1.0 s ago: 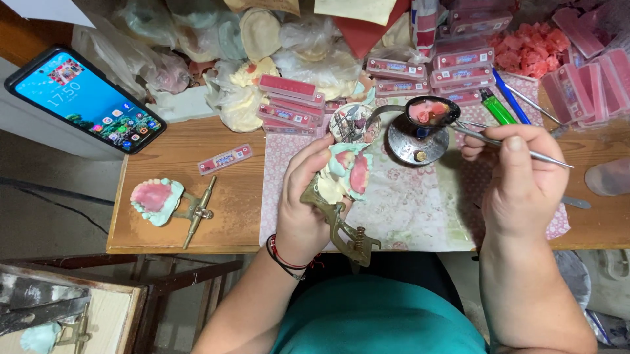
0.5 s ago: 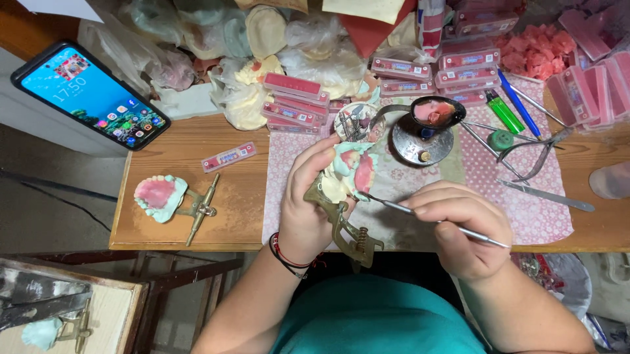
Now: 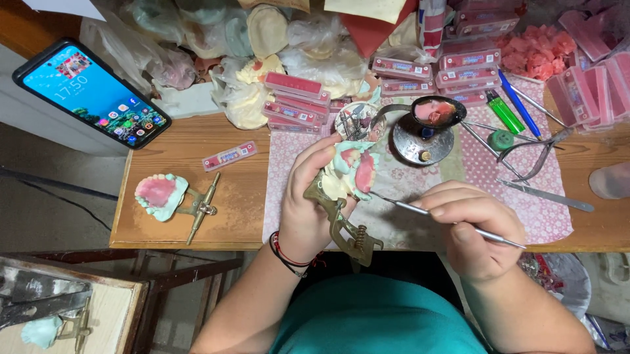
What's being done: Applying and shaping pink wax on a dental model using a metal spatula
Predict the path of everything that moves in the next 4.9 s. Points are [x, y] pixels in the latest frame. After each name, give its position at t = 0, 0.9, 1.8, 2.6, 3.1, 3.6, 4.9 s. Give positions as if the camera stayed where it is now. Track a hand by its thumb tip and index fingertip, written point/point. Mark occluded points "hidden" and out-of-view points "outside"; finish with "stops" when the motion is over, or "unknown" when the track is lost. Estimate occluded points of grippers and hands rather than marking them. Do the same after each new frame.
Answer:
dental model on brass articulator: [344, 195] [344, 197] [345, 202] [347, 201] [342, 200] [341, 197] [356, 197]
metal wax spatula: [448, 219] [442, 209] [389, 169] [385, 169] [547, 110] [550, 95] [501, 146]
left hand: [362, 192]/[333, 151] [361, 192]/[335, 152] [357, 207]/[338, 160] [360, 199]/[339, 159] [354, 197]/[328, 159] [343, 204]/[323, 152] [369, 242]/[347, 180]
right hand: [455, 230]/[433, 216] [441, 219]/[423, 202] [353, 200]/[377, 197] [353, 201]/[373, 196] [474, 153]/[531, 140] [487, 112]/[537, 105] [479, 169]/[489, 124]

